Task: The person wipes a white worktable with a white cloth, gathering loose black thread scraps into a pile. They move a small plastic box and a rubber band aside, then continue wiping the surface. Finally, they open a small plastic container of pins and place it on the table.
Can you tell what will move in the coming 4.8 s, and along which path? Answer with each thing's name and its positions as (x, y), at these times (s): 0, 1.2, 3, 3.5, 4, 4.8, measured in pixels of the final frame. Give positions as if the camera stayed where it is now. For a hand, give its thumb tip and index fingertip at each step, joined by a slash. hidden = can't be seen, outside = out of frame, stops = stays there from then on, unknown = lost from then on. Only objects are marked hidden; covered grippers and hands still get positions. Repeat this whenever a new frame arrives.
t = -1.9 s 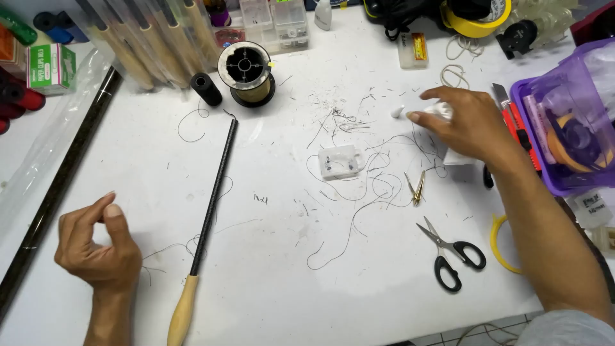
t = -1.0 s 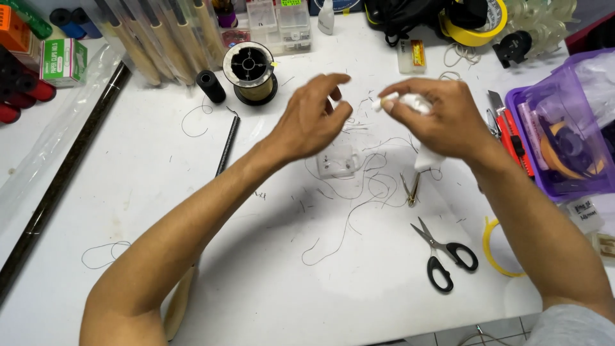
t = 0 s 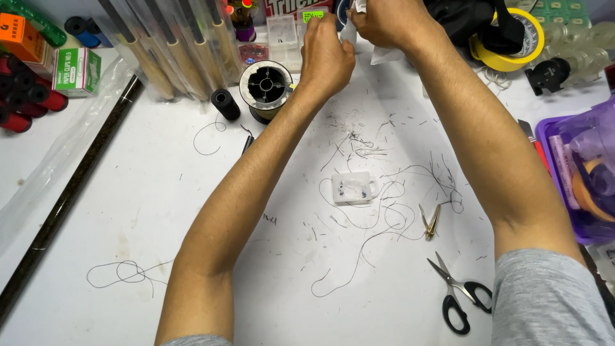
crumpled white cloth: (382, 50) (362, 11) (513, 182) (481, 212) (494, 218) (434, 262)
small white glue bottle: (348, 32) hidden (350, 45) stops
left hand: (343, 41)/(340, 28) (350, 43)/(358, 8) unknown
right hand: (353, 12)/(366, 9) (363, 13)/(360, 2) (480, 143)/(503, 153) (468, 206)/(472, 183) (497, 226)/(484, 198) (433, 224)/(438, 225)

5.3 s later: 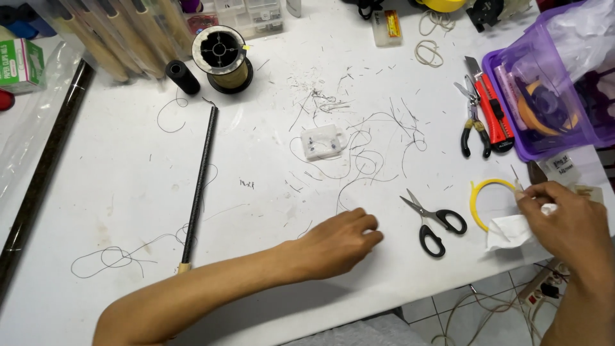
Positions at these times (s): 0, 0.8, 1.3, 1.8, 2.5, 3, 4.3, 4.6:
crumpled white cloth: (511, 231) (568, 239) (548, 162) (479, 158) (459, 146) (452, 157) (437, 230) (419, 205)
black-handled scissors: (433, 222) (465, 243) (498, 213) (498, 217) (485, 222) stops
small gold thread snips: (518, 183) (500, 190) stops
left hand: (362, 238)/(364, 241) (452, 265)/(486, 236) (495, 235)/(508, 234) (476, 254)/(485, 253) (311, 205)/(310, 183) (290, 181)/(288, 161) (302, 178)/(300, 159) (305, 162)/(302, 132)
right hand: (521, 193)/(526, 195) (587, 237)/(600, 217) (555, 160)/(553, 147) (492, 167)/(482, 150) (479, 165)/(475, 146) (450, 174)/(466, 170) (436, 244)/(433, 227) (422, 222)/(420, 204)

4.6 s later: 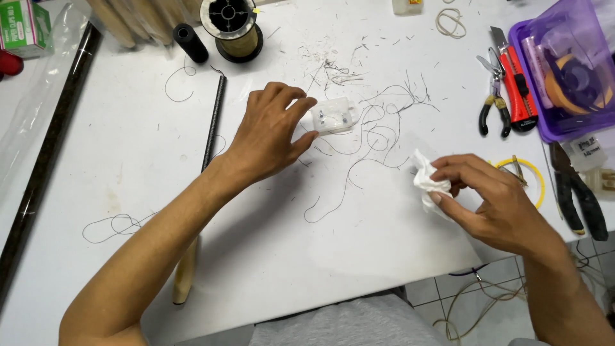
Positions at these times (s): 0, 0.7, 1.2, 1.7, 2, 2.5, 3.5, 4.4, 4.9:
crumpled white cloth: (430, 183) (399, 171) (323, 189) (293, 208) (311, 133) (279, 177) (306, 157) (313, 88) (319, 87)
small clear plastic box: (333, 116) (335, 114) (282, 106) (214, 132) (200, 147) (195, 151) (257, 197) (285, 210) (287, 211)
tangle of black thread scraps: (371, 125) (371, 125) (371, 124) (358, 122) (368, 116) (353, 120) (346, 108) (345, 115) (325, 121)
left hand: (314, 135)/(313, 104) (319, 130)/(329, 81) (278, 132)/(267, 67) (214, 161)/(187, 96) (202, 174)/(171, 114) (198, 177)/(165, 119) (253, 216)/(240, 169) (273, 228)/(275, 187) (239, 213)/(216, 184)
right hand: (433, 200)/(432, 182) (403, 186)/(398, 172) (330, 210)/(320, 202) (300, 230)/(291, 221) (312, 153)/(303, 143) (286, 186)/(278, 175) (313, 165)/(308, 157) (308, 71)/(309, 65) (313, 77)/(312, 67)

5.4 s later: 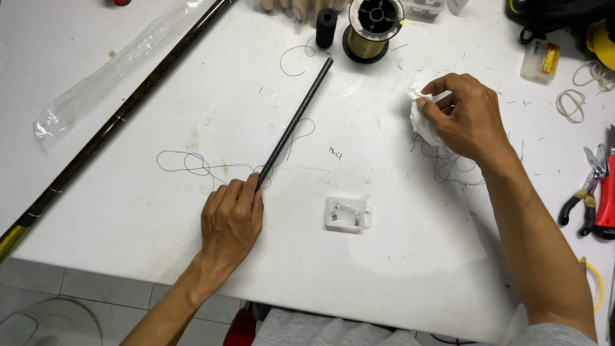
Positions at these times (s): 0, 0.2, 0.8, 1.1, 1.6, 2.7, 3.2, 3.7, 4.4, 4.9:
crumpled white cloth: (424, 115) (420, 113) (353, 88) (244, 78) (340, 98) (425, 94) (408, 47) (407, 66) (404, 39) (483, 40)
black rod with wooden handle: (268, 168) (237, 154) (150, 168) (151, 166) stops
tangle of black thread scraps: (452, 161) (452, 161) (452, 161) (452, 161) (452, 161) (452, 161) (452, 161) (457, 138) (452, 142) (452, 142)
left hand: (255, 192)/(255, 176) (220, 195)/(216, 175) (141, 196)/(135, 182) (148, 197)/(130, 182) (201, 184)/(188, 165) (317, 94)/(315, 76) (322, 86)/(321, 72) (304, 72)/(305, 63) stops
right hand: (423, 102)/(426, 97) (417, 104)/(421, 100) (357, 97)/(356, 94) (257, 89)/(250, 85) (361, 114)/(354, 116) (418, 77)/(425, 63) (413, 33)/(411, 37) (410, 67)/(397, 64) (421, 40)/(403, 45) (492, 32)/(482, 30)

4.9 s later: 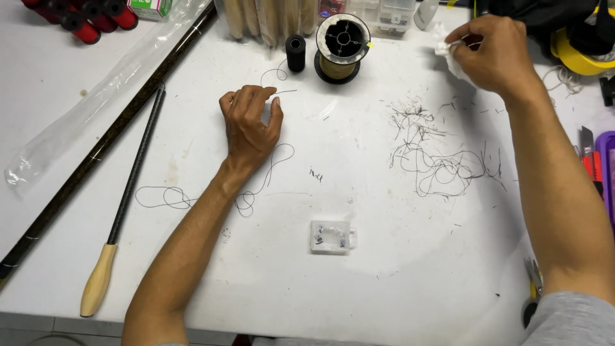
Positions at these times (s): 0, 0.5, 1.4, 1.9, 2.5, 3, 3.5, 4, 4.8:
crumpled white cloth: (450, 53) (407, 107) (451, 83) (451, 83) (410, 107) (497, 105) (569, 137) (536, 162) (536, 162)
bunch of pale rubber bands: (543, 110) (543, 110) (543, 110) (543, 110) (543, 110) (543, 110) (543, 110) (542, 103) (579, 88)
tangle of black thread scraps: (432, 157) (432, 160) (431, 157) (431, 157) (433, 160) (460, 163) stops
right hand: (456, 46)/(447, 44) (419, 106)/(405, 103) (419, 20)/(431, 4) (423, 17)/(425, 11) (427, 116)/(418, 106) (493, 115)/(492, 106) (570, 116)/(575, 115) (542, 115)/(548, 117) (609, 79)/(609, 71)

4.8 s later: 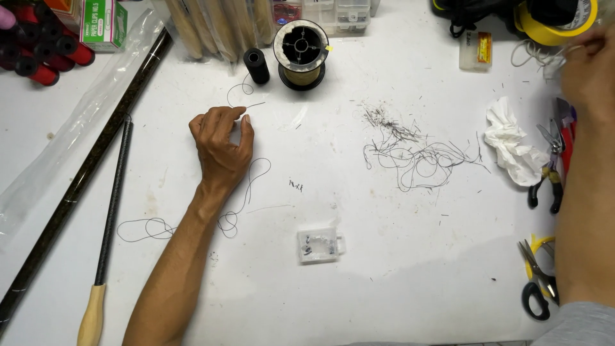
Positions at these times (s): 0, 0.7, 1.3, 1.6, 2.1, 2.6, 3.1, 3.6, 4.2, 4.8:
bunch of pale rubber bands: (550, 61) (525, 56) (558, 59) (516, 72) (445, 121) (436, 132) (432, 135) (432, 162) (412, 118) (390, 26)
left hand: (244, 118)/(245, 113) (245, 119)/(246, 114) (244, 119)/(248, 113) (300, 129)/(302, 122) (436, 131)/(428, 121) (421, 135)/(413, 138) (415, 135)/(416, 135) (428, 179)/(420, 176) (375, 158)/(376, 127) (265, 158)/(269, 141)
right hand: (577, 49)/(576, 41) (529, 46)/(534, 55) (573, 39)/(582, 32) (519, 65)/(528, 47) (462, 118)/(461, 99) (446, 131)/(447, 113) (468, 137)/(456, 121) (449, 166)/(449, 134) (421, 122)/(418, 112) (417, 65)/(426, 48)

